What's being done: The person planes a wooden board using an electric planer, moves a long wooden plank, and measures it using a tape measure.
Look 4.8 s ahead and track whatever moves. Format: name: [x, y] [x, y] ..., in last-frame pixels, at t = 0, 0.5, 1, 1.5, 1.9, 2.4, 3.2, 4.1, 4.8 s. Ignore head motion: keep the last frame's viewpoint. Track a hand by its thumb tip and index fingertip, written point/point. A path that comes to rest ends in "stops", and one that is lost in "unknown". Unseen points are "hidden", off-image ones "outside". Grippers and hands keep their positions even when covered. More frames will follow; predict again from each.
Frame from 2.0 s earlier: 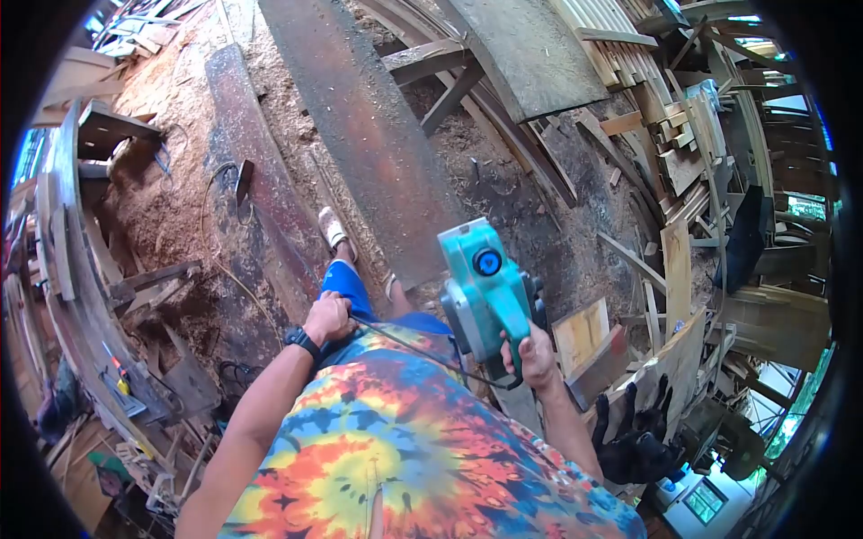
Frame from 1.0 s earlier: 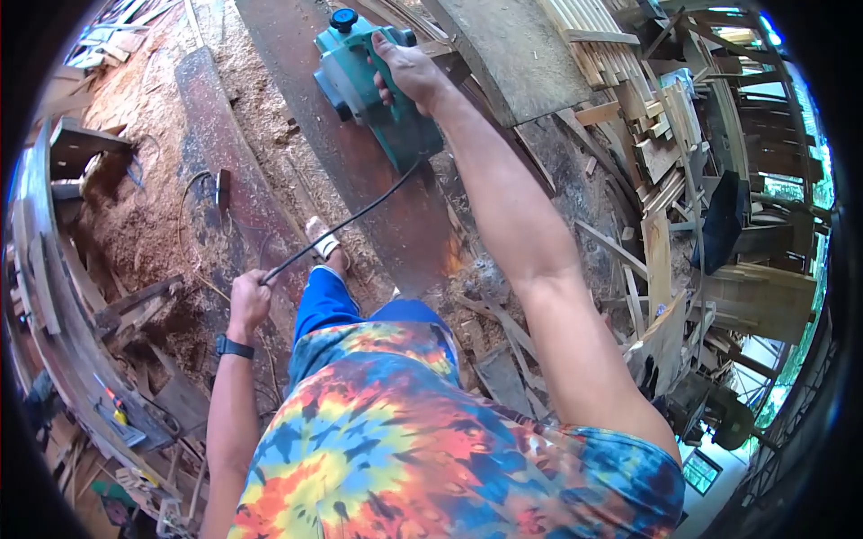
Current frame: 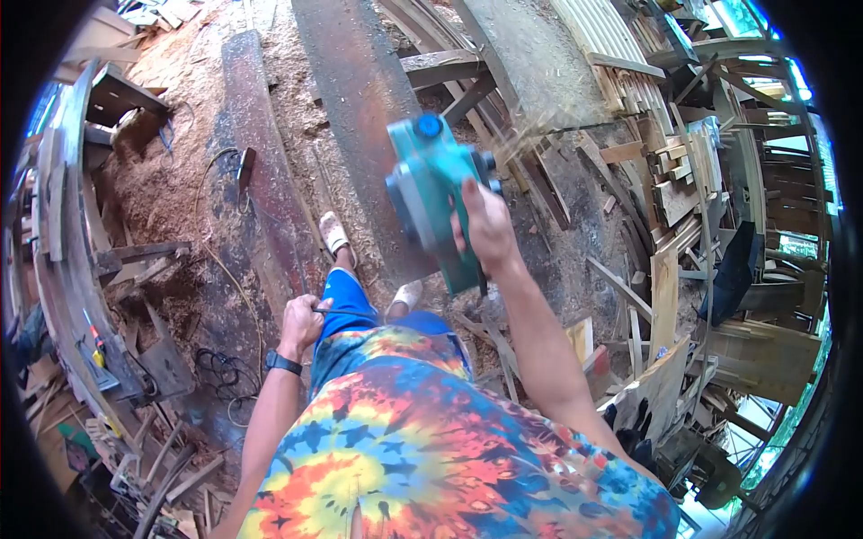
teal electric planer: [437, 191] [433, 272] [413, 273] [378, 187] [425, 324] [386, 206] [451, 289] [469, 304] [418, 155]
black power cord: [328, 309] [320, 331] [341, 338] [331, 312] [337, 348] [323, 313] [385, 347] [391, 349] [354, 289]
left hand: [330, 299]/[315, 312] [316, 317]/[303, 331] [320, 315]/[305, 330] [303, 311]/[295, 328] [322, 324]/[313, 340] [301, 303]/[304, 321] [347, 312]/[336, 328] [364, 315]/[347, 329] [310, 283]/[309, 302]
right hand: [468, 179]/[451, 205] [452, 315]/[445, 311] [417, 320]/[421, 305] [368, 182]/[372, 197] [433, 380]/[432, 362] [378, 218]/[382, 226] [476, 333]/[463, 329] [498, 352]/[481, 351] [428, 140]/[423, 168]

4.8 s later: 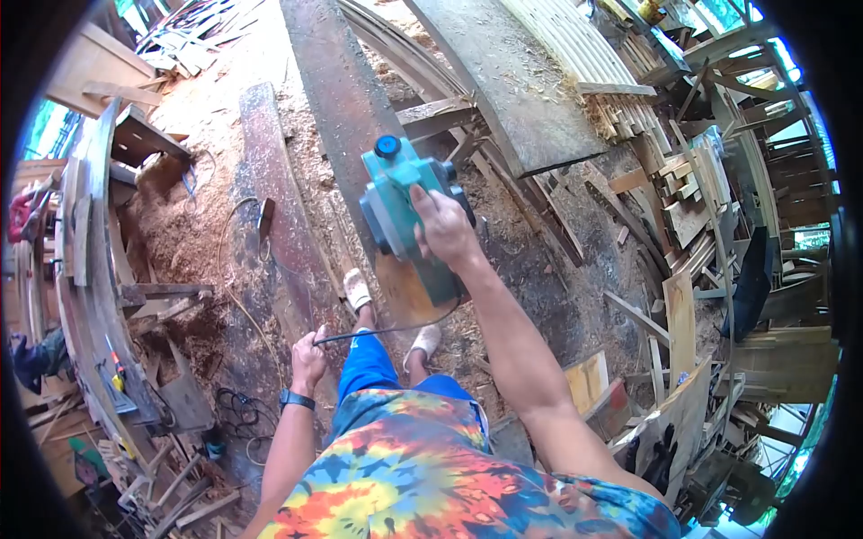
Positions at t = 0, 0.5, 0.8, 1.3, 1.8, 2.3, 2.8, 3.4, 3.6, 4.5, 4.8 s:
teal electric planer: [409, 205] [472, 332] [438, 259] [420, 305] [405, 330] [371, 249] [426, 349] [379, 250] [401, 303] [377, 242] [411, 283]
black power cord: [364, 333] [407, 384] [366, 347] [338, 368] [352, 376] [339, 351] [372, 385] [351, 348] [345, 368] [348, 351] [341, 365]
left hand: [322, 327]/[322, 345] [373, 347]/[359, 360] [341, 326]/[336, 342] [324, 349]/[322, 367] [331, 350]/[327, 366] [315, 343]/[318, 360] [346, 352]/[337, 366] [319, 340]/[319, 357] [327, 351]/[325, 366] [319, 340]/[318, 354] [322, 348]/[321, 363]
right hand: [416, 190]/[416, 217] [505, 374]/[488, 370] [466, 262]/[457, 277] [437, 330]/[435, 334] [410, 367]/[417, 363] [358, 240]/[371, 247] [436, 396]/[438, 387] [368, 251]/[380, 259] [398, 317]/[404, 321] [365, 237]/[373, 250] [406, 299]/[415, 303]

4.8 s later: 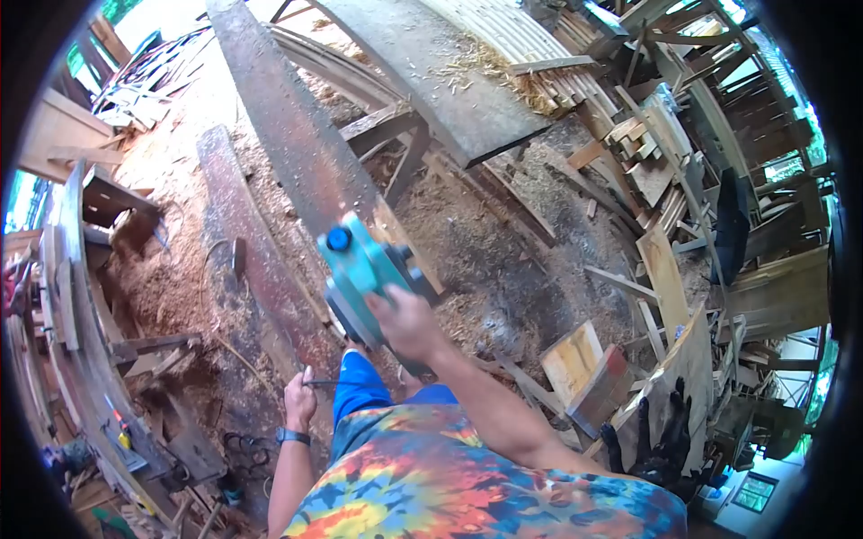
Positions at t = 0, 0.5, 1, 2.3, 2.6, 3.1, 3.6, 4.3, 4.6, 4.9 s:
teal electric planer: [372, 283] [409, 314] [341, 213] [381, 234] [446, 325] [376, 235] [414, 284] [388, 249] [374, 240] [420, 348]
black power cord: [330, 383] [372, 388] [336, 349] [352, 363] [393, 391] [348, 356] [356, 376] [355, 362] [355, 358] [377, 402]
left hand: [309, 369]/[311, 385] [332, 358]/[329, 374] [298, 360]/[307, 374] [313, 356]/[314, 374] [352, 359]/[346, 372] [314, 345]/[316, 362] [327, 357]/[326, 374] [323, 348]/[324, 365] [317, 354]/[319, 369] [338, 372]/[334, 387]
right hand: [368, 298]/[382, 303] [428, 346]/[431, 353] [330, 198]/[348, 219] [391, 219]/[394, 246] [483, 360]/[470, 362] [392, 220]/[395, 245] [441, 287]/[435, 304] [409, 240]/[407, 260] [387, 214]/[385, 241] [446, 389]/[445, 391]

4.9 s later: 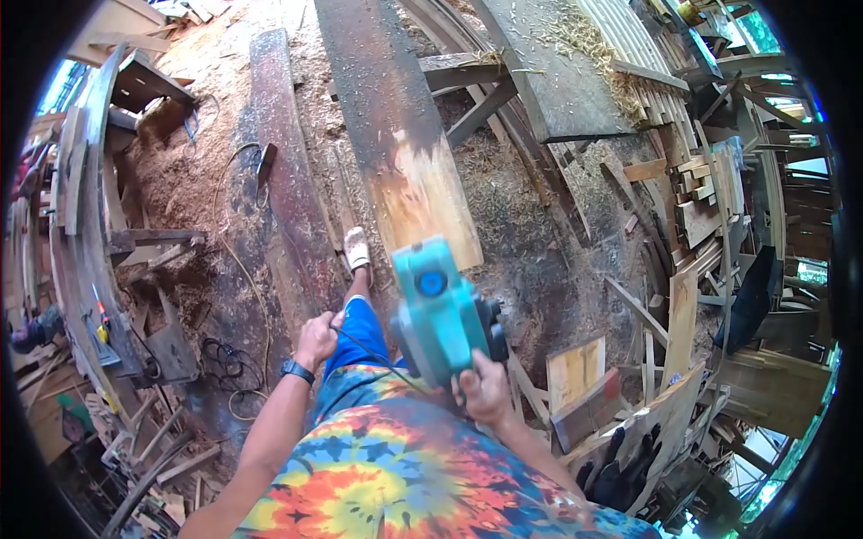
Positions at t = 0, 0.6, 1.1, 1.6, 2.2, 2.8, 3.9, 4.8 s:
teal electric planer: [445, 319] [418, 262] [421, 276] [420, 281] [417, 224] [451, 266] [476, 273] [464, 249]
black power cord: [374, 354] [354, 326] [350, 332] [366, 337] [344, 320] [392, 348] [391, 342] [368, 333]
left hand: [342, 313]/[333, 327] [326, 293]/[322, 310] [329, 306]/[326, 324] [338, 299]/[331, 315] [322, 302]/[319, 316] [355, 310]/[344, 323] [358, 306]/[347, 319] [335, 308]/[328, 324]
right hand: [462, 374]/[454, 370] [418, 293]/[420, 295] [422, 310]/[427, 317] [424, 326]/[425, 323] [418, 233]/[420, 248] [476, 306]/[462, 309] [502, 322]/[485, 318] [491, 271]/[480, 281]

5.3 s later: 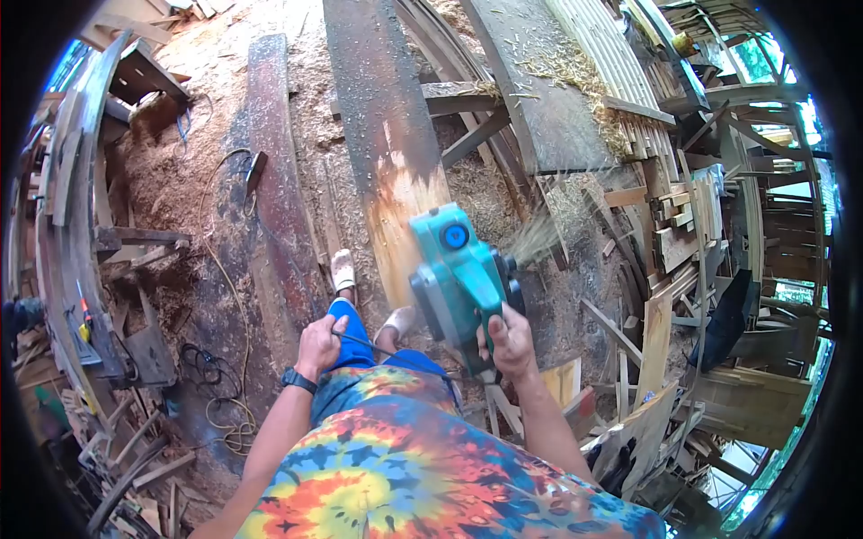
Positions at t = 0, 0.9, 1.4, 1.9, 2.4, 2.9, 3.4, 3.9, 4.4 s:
teal electric planer: [464, 280] [469, 314] [453, 250] [436, 187] [422, 340] [389, 224] [396, 261] [407, 303] [364, 147]
black power cord: [374, 348] [374, 354] [368, 337] [349, 323] [361, 367] [343, 326] [331, 347] [350, 353] [309, 317]
left hand: [345, 318]/[334, 331] [343, 326]/[332, 338] [335, 312]/[326, 326] [329, 315]/[320, 329] [338, 329]/[327, 342] [314, 306]/[309, 321] [307, 328]/[304, 341] [321, 316]/[314, 329] [292, 304]/[292, 321]
right hand: [495, 319]/[477, 314] [501, 356]/[481, 350] [490, 265]/[469, 273] [465, 158]/[447, 185] [435, 392]/[430, 381] [394, 222]/[400, 243] [404, 281]/[408, 300] [417, 352]/[416, 350] [353, 119]/[363, 154]

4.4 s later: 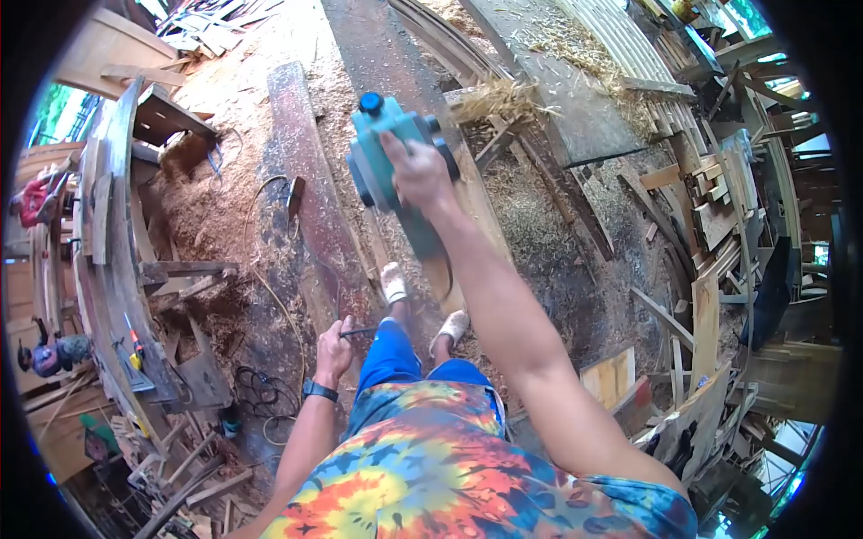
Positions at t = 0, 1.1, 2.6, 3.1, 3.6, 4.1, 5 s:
teal electric planer: [399, 162] [455, 284] [485, 285] [420, 132] [507, 278] [506, 267] [516, 282]
black power cord: [364, 330] [392, 357] [413, 356] [371, 324] [413, 349] [421, 345] [423, 341]
left hand: [346, 318]/[347, 335] [363, 328]/[359, 341] [378, 321]/[371, 335] [362, 318]/[359, 331] [381, 320]/[375, 335] [389, 317]/[381, 331] [393, 307]/[385, 320]
right hand: [384, 136]/[399, 169] [459, 319]/[461, 319] [503, 330]/[499, 335] [414, 100]/[418, 132] [533, 312]/[519, 316] [534, 304]/[520, 307] [547, 318]/[532, 324]

